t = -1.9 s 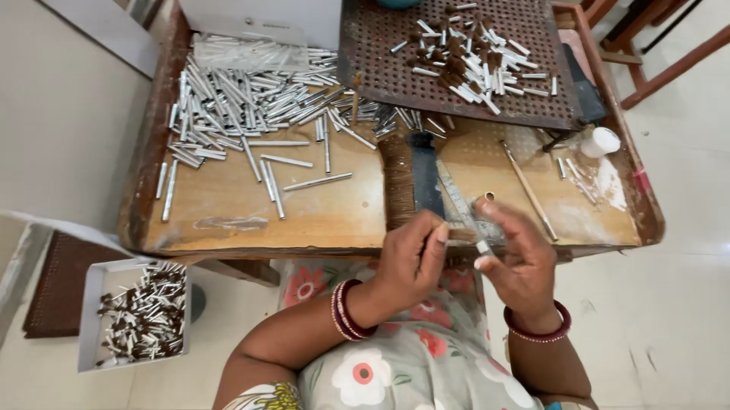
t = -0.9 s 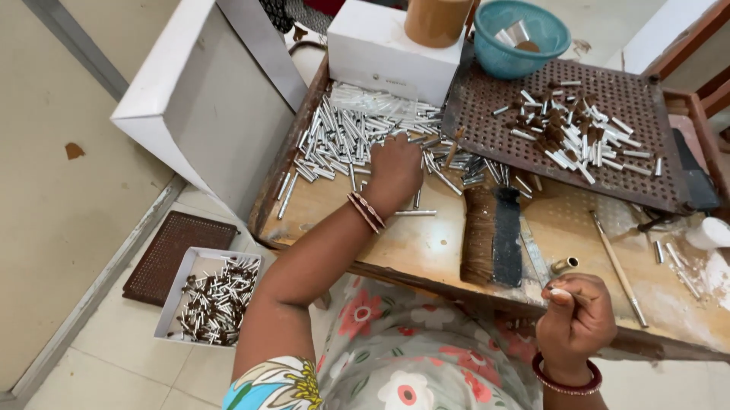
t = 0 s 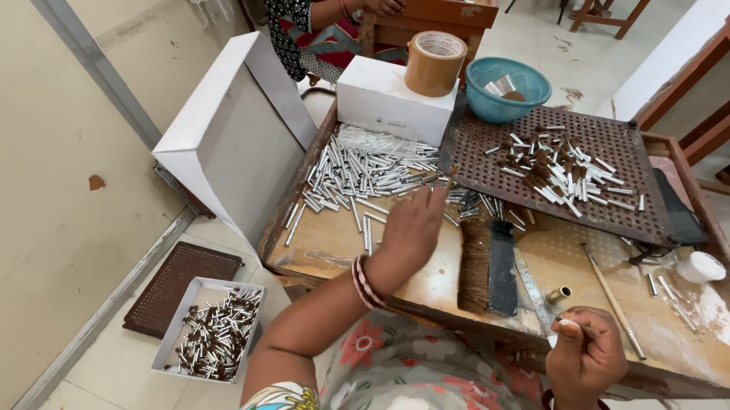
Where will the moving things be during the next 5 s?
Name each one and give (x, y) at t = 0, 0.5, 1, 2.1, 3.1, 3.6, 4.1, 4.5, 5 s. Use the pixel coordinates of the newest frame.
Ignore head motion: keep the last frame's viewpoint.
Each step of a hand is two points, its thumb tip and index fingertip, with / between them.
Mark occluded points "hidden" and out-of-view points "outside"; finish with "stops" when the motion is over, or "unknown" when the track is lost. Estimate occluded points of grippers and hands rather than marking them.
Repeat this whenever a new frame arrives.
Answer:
silver metal ferrule: hidden (536, 361) (495, 281) (463, 254) (460, 256) (460, 258) (455, 251) (500, 320) (503, 329)
tuft of brown bristles: (561, 320) (556, 335) (552, 330) (484, 350) (482, 354) (486, 354) (482, 358) (521, 332) (520, 335)
left hand: (427, 216)/(438, 194) (532, 362)/(536, 365) (494, 288)/(492, 279) (469, 260)/(464, 253) (468, 261)/(462, 254) (467, 262)/(463, 255) (458, 255)/(452, 247) (491, 322)/(492, 310) (492, 330)/(496, 317)
right hand: (569, 318)/(567, 321) (562, 334)/(561, 334) (558, 328)/(555, 334) (475, 352)/(476, 346) (471, 352)/(473, 349) (471, 353)/(475, 350) (470, 358)/(475, 355) (538, 334)/(534, 329) (525, 335)/(521, 331)

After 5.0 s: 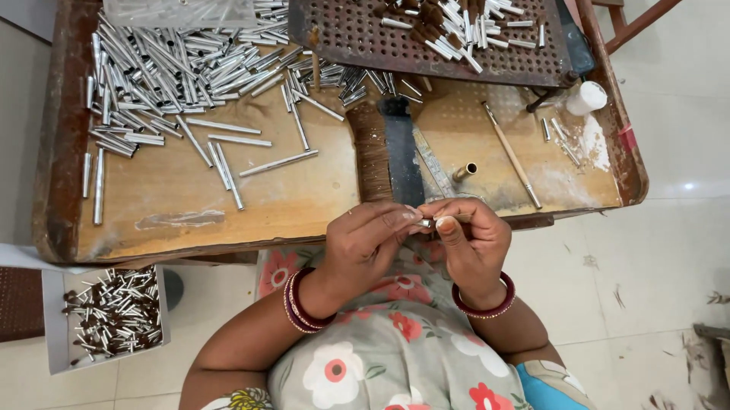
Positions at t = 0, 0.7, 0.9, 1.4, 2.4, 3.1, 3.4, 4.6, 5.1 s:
wooden rod with metal tips: (511, 154) (511, 154) (511, 154) (511, 154) (433, 216) (512, 142) stops
silver metal ferrule: (422, 223) (411, 225) (414, 227) (420, 229) (368, 179) (417, 219) (431, 241) (430, 248) (489, 238)
tuft of brown bristles: (440, 221) (434, 225) (431, 226) hidden hidden (408, 213) (418, 229) (432, 224) (483, 223)
left hand: (410, 226)/(413, 213) (405, 226)/(404, 217) (409, 231)/(406, 220) (420, 238)/(420, 229) (365, 184)/(368, 176) (422, 230)/(422, 219) (415, 235)/(423, 226) (430, 247)/(428, 244) (440, 272)/(434, 257)
right hand: (446, 222)/(441, 214) (425, 266)/(436, 207) (437, 236)/(442, 213) (436, 248)/(440, 219) (450, 223)/(459, 216) (460, 227)/(466, 206) (434, 253)/(439, 237) (432, 260)/(439, 259) (491, 253)/(496, 243)

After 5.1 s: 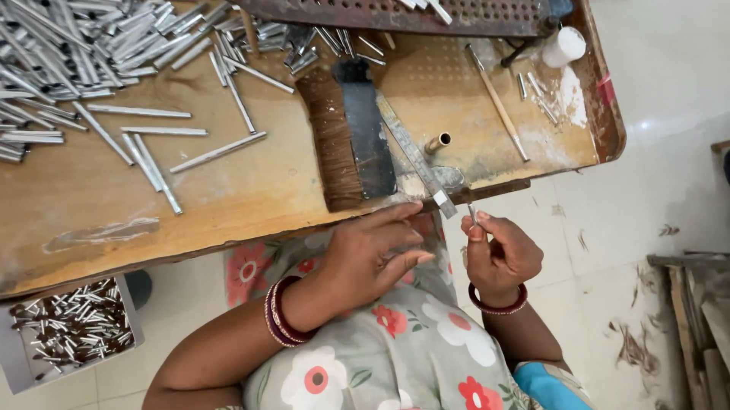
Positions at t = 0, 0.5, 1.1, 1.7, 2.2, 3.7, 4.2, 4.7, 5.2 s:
silver metal ferrule: (472, 215) (454, 230) (478, 183) hidden hidden hidden hidden hidden hidden
tuft of brown bristles: (467, 199) (447, 217) (464, 170) hidden hidden hidden hidden hidden hidden
tuft of brown bristles: hidden hidden hidden hidden (344, 209) (409, 212) (474, 155) (452, 150) (454, 145)
left hand: (423, 260)/(416, 242) (413, 269)/(404, 243) (429, 280)/(411, 258) (293, 215)/(290, 133) (324, 213)/(310, 175) (396, 203)/(389, 217) (415, 169)/(392, 142) (430, 155)/(456, 91) (389, 154)/(361, 104)
right hand: (475, 230)/(480, 220) (466, 238)/(463, 229) (489, 195)/(490, 183) (385, 196)/(387, 180) (353, 201)/(354, 193) (453, 170)/(490, 136) (485, 155)/(483, 149) (453, 142)/(454, 140) (457, 173)/(509, 104)

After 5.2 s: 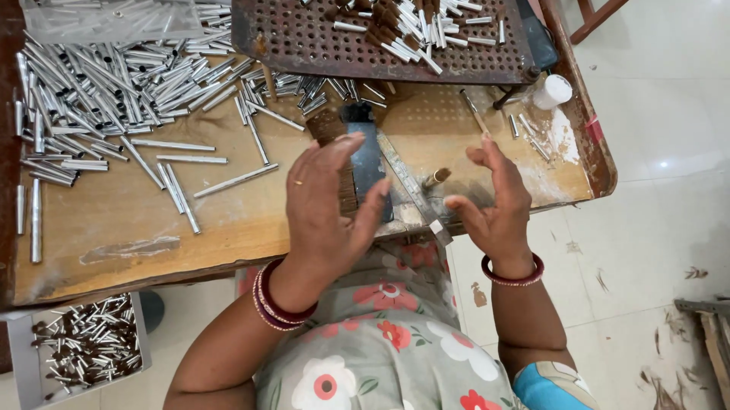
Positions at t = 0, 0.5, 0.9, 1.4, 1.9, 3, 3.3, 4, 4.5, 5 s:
tuft of brown bristles: (441, 174) (449, 176) (452, 173) (448, 168) (455, 180) (427, 224) (426, 234) (452, 203) (458, 208) (436, 227)
silver metal ferrule: hidden hidden hidden hidden hidden hidden hidden hidden (116, 46) (428, 257)
left hand: (382, 182)/(357, 142) (322, 190)/(313, 207) (328, 192)/(316, 191) (328, 192)/(316, 191) (374, 212)/(361, 189) (406, 221)/(404, 227) (410, 232)/(408, 241) (173, 96)/(177, 96) (127, 42)/(119, 41) (412, 245)/(416, 236)
right hand: (444, 198)/(487, 139) (433, 183)/(447, 177) (431, 181)/(448, 173) (434, 175)/(450, 160) (473, 175)/(469, 175) (430, 260)/(448, 221) (420, 250)/(425, 220) (457, 210)/(461, 202) (463, 213)/(467, 204) (451, 228)/(453, 219)

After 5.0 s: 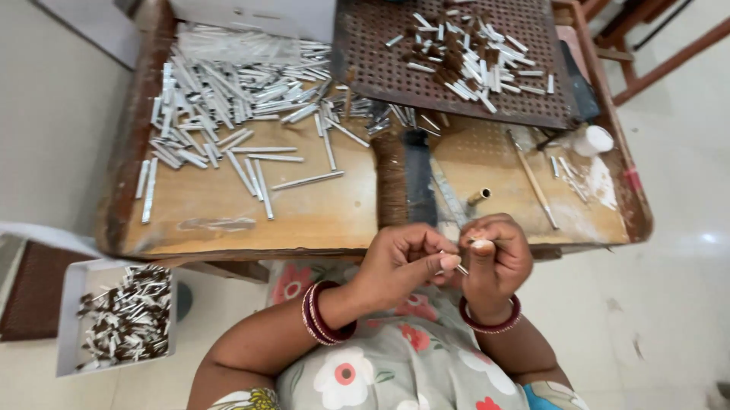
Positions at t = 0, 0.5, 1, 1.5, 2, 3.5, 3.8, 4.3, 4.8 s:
wooden rod with metal tips: (532, 178) (532, 178) (532, 178) (532, 178) (532, 178) (501, 186) stops
tuft of brown bristles: (469, 240) (466, 256) (456, 259) (458, 256) (448, 263) (388, 218) (428, 252) (420, 256) (430, 253)
silver metal ferrule: (459, 268) (448, 254) (440, 258) (431, 255) (432, 255) (398, 224) (439, 261) stops
left hand: (444, 254)/(449, 248) (436, 256)/(434, 245) (421, 253)/(424, 244) (429, 261)/(424, 251) (433, 265)/(433, 254) (401, 229)/(403, 224) (441, 270)/(439, 256) (420, 247)/(422, 254) (427, 263)/(433, 250)
right hand: (484, 242)/(485, 236) (478, 254)/(470, 249) (447, 269)/(453, 255) (457, 260)/(465, 239) (451, 272)/(453, 252) (508, 204)/(512, 190) (440, 273)/(442, 258) (440, 279)/(447, 268) (433, 276)/(441, 270)

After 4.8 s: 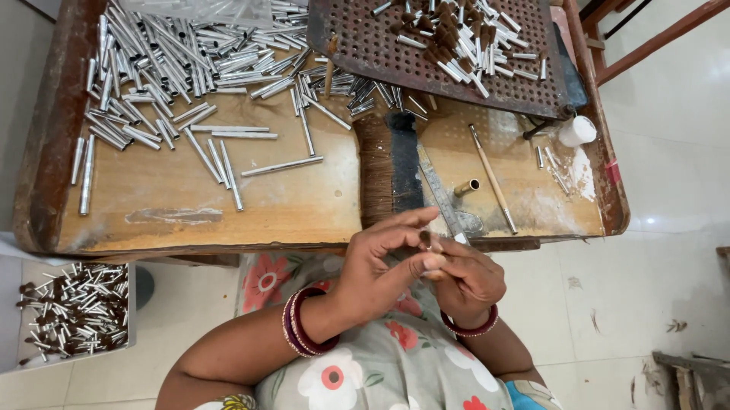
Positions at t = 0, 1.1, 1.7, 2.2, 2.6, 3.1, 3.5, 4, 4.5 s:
tuft of brown bristles: (424, 239) (462, 250) (451, 230) hidden hidden hidden hidden hidden hidden
silver metal ferrule: (431, 253) (468, 264) (448, 244) hidden hidden hidden hidden hidden hidden
tuft of brown bristles: hidden hidden hidden hidden hidden (373, 224) (383, 213) (417, 236) (419, 213)
left hand: (424, 251)/(429, 236) (425, 295)/(418, 272) (452, 253)/(447, 251) (376, 195)/(357, 156) (413, 237)/(368, 152) (348, 207)/(331, 166) (380, 221)/(375, 203) (415, 230)/(404, 231) (411, 220)/(410, 227)
right hand: (426, 262)/(434, 257) (477, 270)/(476, 261) (433, 283)/(449, 272) (474, 60)/(518, 11) (416, 225)/(425, 213) (381, 216)/(381, 207) (391, 205)/(397, 205) (431, 228)/(438, 231) (488, 215)/(490, 216)

